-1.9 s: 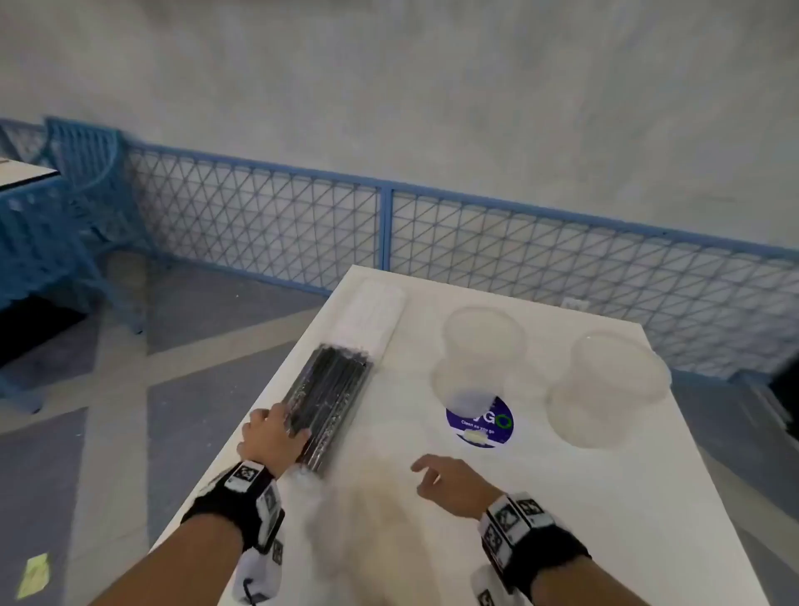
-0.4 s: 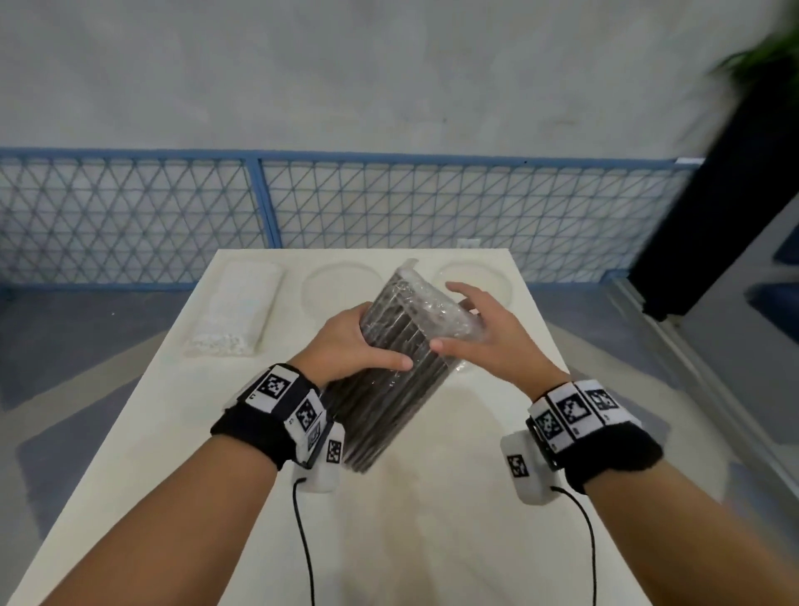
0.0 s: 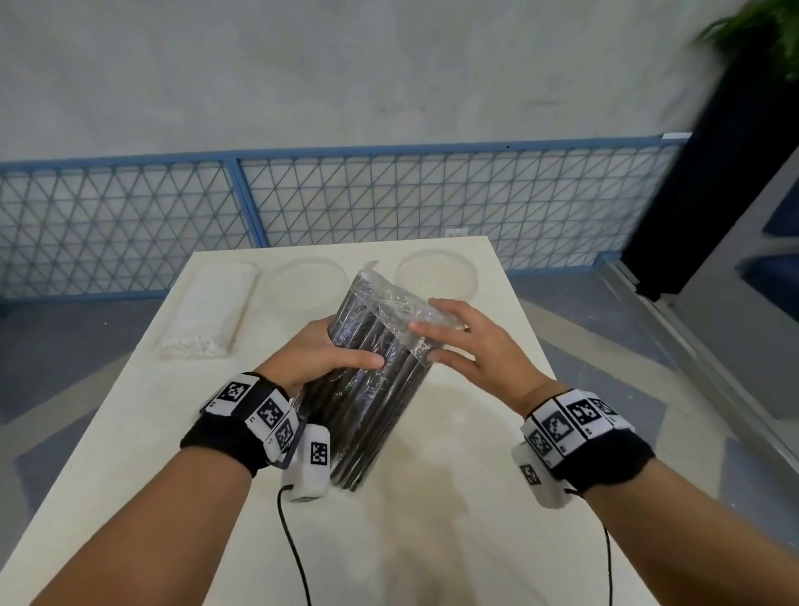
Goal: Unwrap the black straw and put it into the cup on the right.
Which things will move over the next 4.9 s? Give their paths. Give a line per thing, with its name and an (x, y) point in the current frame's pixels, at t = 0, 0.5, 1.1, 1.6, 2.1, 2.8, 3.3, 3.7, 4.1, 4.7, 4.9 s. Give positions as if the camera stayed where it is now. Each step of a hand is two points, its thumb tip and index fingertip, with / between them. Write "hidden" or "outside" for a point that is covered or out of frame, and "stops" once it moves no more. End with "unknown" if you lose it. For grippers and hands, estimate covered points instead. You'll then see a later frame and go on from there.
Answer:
clear plastic bag of black straws: (372, 381) (353, 377) (332, 387) (332, 406) (334, 418) (348, 404) (350, 384) (358, 377) (355, 380) (368, 356) (356, 371)
bunch of black straws: hidden hidden hidden hidden hidden hidden hidden hidden hidden (451, 293) (420, 313)
left hand: (392, 368)/(379, 328) (357, 382)/(364, 339) (336, 388)/(353, 343) (347, 415)/(365, 359) (357, 413)/(369, 374) (380, 423)/(372, 332) (353, 408)/(351, 345) (333, 405)/(338, 353) (365, 408)/(370, 324) (335, 389)/(341, 333) (320, 397)/(325, 343)
right hand: (424, 349)/(411, 321) (481, 294)/(475, 294) (357, 344)/(357, 300) (322, 375)/(349, 349) (336, 378)/(353, 343) (344, 350)/(362, 341) (370, 327)/(386, 338) (438, 305)/(432, 315) (381, 301)/(383, 315) (461, 265)/(456, 283) (479, 266)/(484, 282)

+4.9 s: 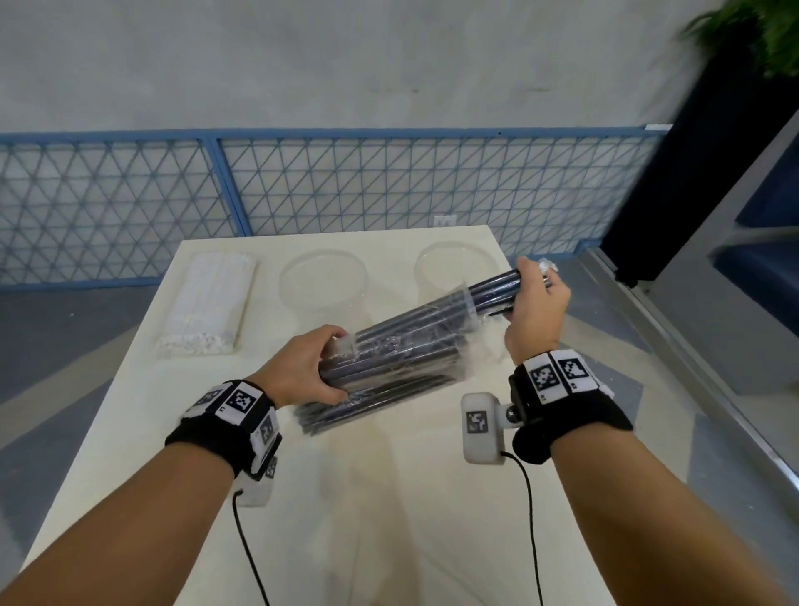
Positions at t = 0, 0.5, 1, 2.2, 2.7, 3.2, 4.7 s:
clear plastic bag of black straws: (387, 369) (378, 388) (371, 409) (330, 406) (331, 400) (342, 392) (362, 394)
bunch of black straws: (456, 310) (431, 333) (476, 332) (545, 214) (458, 265) (463, 260) (460, 257)
left hand: (352, 397)/(352, 340) (371, 413)/(370, 339) (373, 415)/(372, 376) (330, 402)/(337, 358) (333, 394)/(338, 352) (346, 385)/(349, 341) (367, 392)/(369, 352)
right hand: (516, 262)/(525, 279) (454, 289)/(453, 290) (460, 295)/(457, 300) (508, 212)/(529, 206) (447, 247)/(476, 234) (482, 233)/(486, 237) (416, 280)/(419, 284)

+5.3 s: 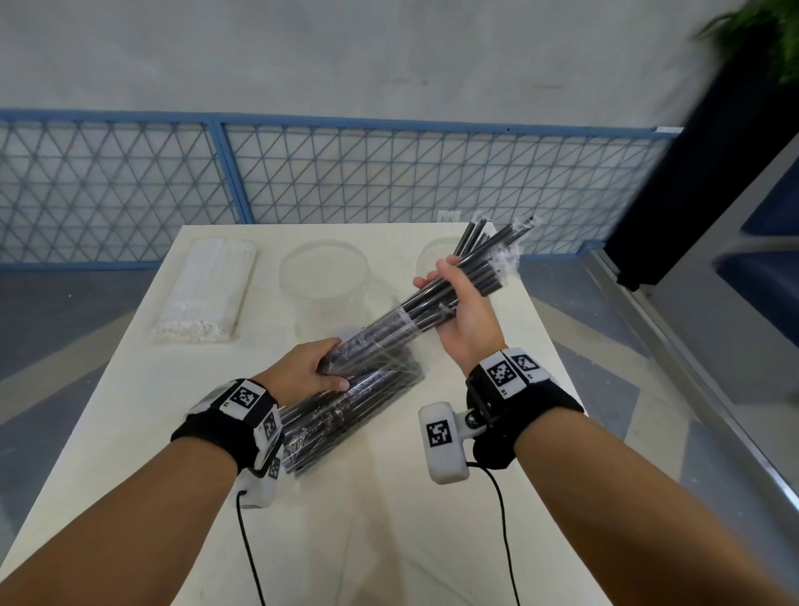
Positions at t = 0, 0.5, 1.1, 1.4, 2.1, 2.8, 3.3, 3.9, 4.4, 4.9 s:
clear plastic bag of black straws: (350, 397) (338, 407) (320, 408) (331, 399) (333, 385) (344, 384) (364, 375) (372, 383) (373, 375) (366, 387)
bunch of black straws: (439, 297) (462, 296) (562, 234) (533, 232) (448, 253) hidden hidden hidden hidden hidden
bunch of black straws: hidden hidden hidden hidden hidden hidden hidden hidden (392, 350) (417, 322)
left hand: (351, 383)/(354, 359) (339, 389)/(341, 376) (318, 382)/(317, 368) (333, 376)/(332, 364) (333, 365)/(328, 357) (347, 353)/(341, 355) (365, 320)/(381, 308) (366, 328)/(381, 320) (365, 323)/(382, 320) (383, 373)/(381, 351)
right hand: (434, 266)/(445, 263) (451, 267)/(458, 271) (554, 212)/(589, 215) (509, 217)/(531, 212) (431, 231)/(444, 221) (401, 272)/(397, 285) (388, 355)/(378, 340) (392, 363)/(374, 344) (410, 348)/(396, 335) (443, 321)/(423, 305)

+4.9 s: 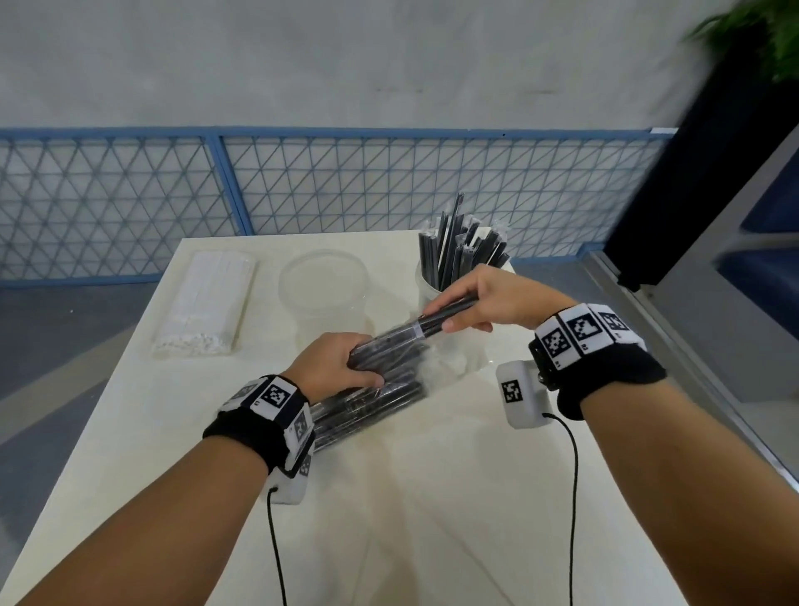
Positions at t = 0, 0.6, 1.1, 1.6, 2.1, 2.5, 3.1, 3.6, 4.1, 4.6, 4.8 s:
clear plastic bag of black straws: (368, 397) (373, 396) (362, 395) (363, 386) (360, 384) (370, 380) (388, 386) (382, 389) (395, 395) (409, 405) (414, 414)
bunch of black straws: (418, 330) (455, 292) (556, 239) (480, 259) (457, 263) hidden hidden hidden hidden hidden hidden
bunch of black straws: hidden hidden hidden hidden hidden hidden hidden (402, 347) (424, 322) (466, 318) (473, 327)
left hand: (385, 382)/(382, 360) (391, 379)/(394, 355) (367, 366)/(370, 354) (362, 352)/(364, 357) (363, 345)/(365, 344) (367, 331)/(381, 341) (384, 325)/(401, 305) (373, 328)/(388, 309) (405, 375)/(409, 348) (424, 385)/(430, 361) (430, 397)/(435, 365)
right hand: (444, 329)/(423, 313) (460, 260)/(455, 266) (556, 212)/(558, 214) (471, 234)/(487, 222) (438, 252)/(461, 225) (417, 291)/(411, 287) (393, 365)/(386, 339) (403, 339)/(404, 336) (440, 293)/(449, 263) (482, 284)/(472, 277) (458, 309)/(468, 300)

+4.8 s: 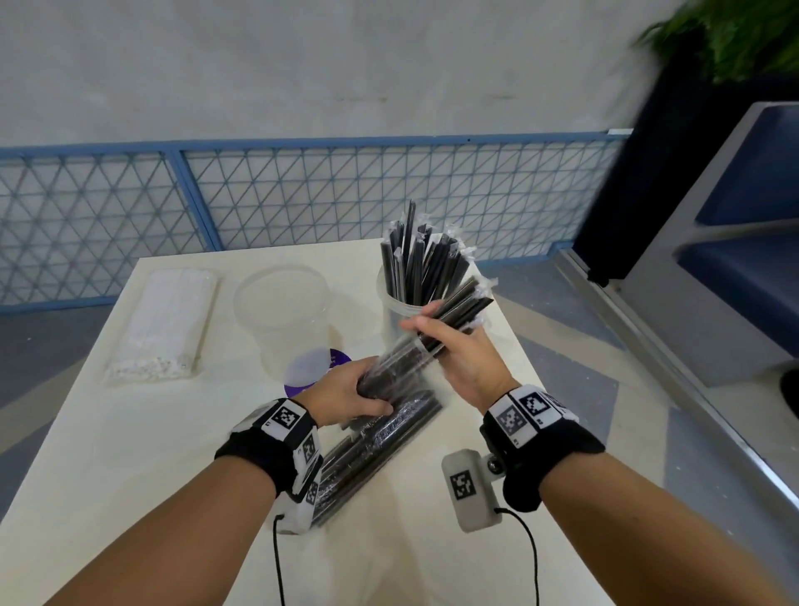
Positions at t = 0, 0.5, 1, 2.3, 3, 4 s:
clear plastic bag of black straws: (377, 427) (358, 444) (347, 455) (347, 455) (347, 455) (358, 430)
bunch of black straws: (427, 337) (502, 263) (456, 251) (427, 267) hidden hidden
left hand: (393, 410)/(398, 376) (374, 418)/(365, 383) (412, 304)/(366, 270) (414, 302)/(390, 269) (389, 326)/(363, 298) (381, 377)/(376, 390)
right hand: (411, 320)/(422, 310) (494, 225)/(511, 218) (442, 231)/(460, 221) (406, 270)/(423, 222) (432, 239)/(427, 237) (394, 429)/(392, 400)

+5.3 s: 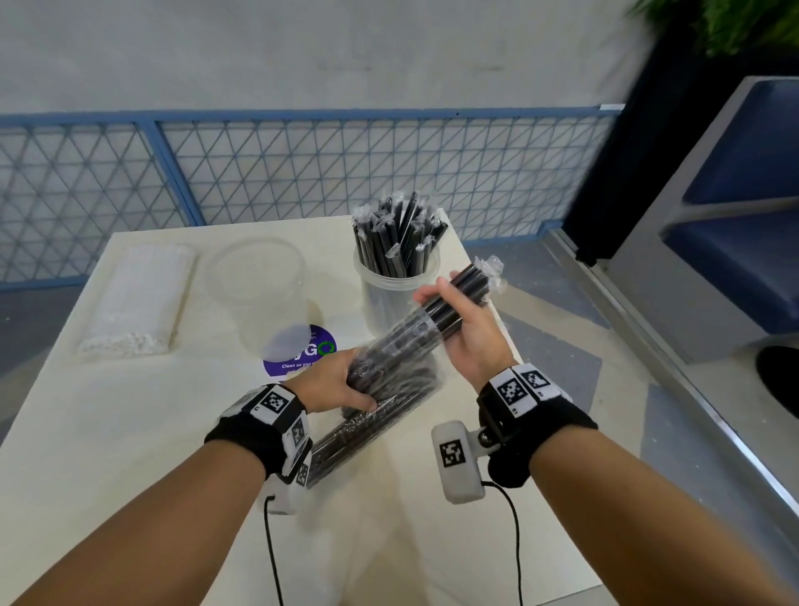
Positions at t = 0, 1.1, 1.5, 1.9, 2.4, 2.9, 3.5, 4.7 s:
clear plastic bag of black straws: (372, 406) (334, 442) (334, 442) (334, 442) (334, 442) (334, 442) (334, 442) (382, 439)
bunch of black straws: (422, 327) (513, 226) (457, 226) (420, 265) hidden hidden hidden hidden
clear plastic cup: (397, 295) (401, 297) (399, 316) (400, 322) (399, 324) (401, 331) stops
left hand: (376, 410)/(387, 366) (373, 274)/(344, 260) (372, 291)/(355, 262) (372, 292)/(358, 264) (372, 295)/(359, 267) (369, 298)/(358, 269) (369, 293)/(352, 269) (408, 380)/(407, 385)
right hand: (437, 284)/(438, 284) (502, 202)/(518, 197) (437, 212)/(457, 202) (386, 262)/(429, 229) (376, 222)/(372, 215) (369, 252)/(358, 209) (385, 256)/(385, 231) (409, 424)/(429, 398)

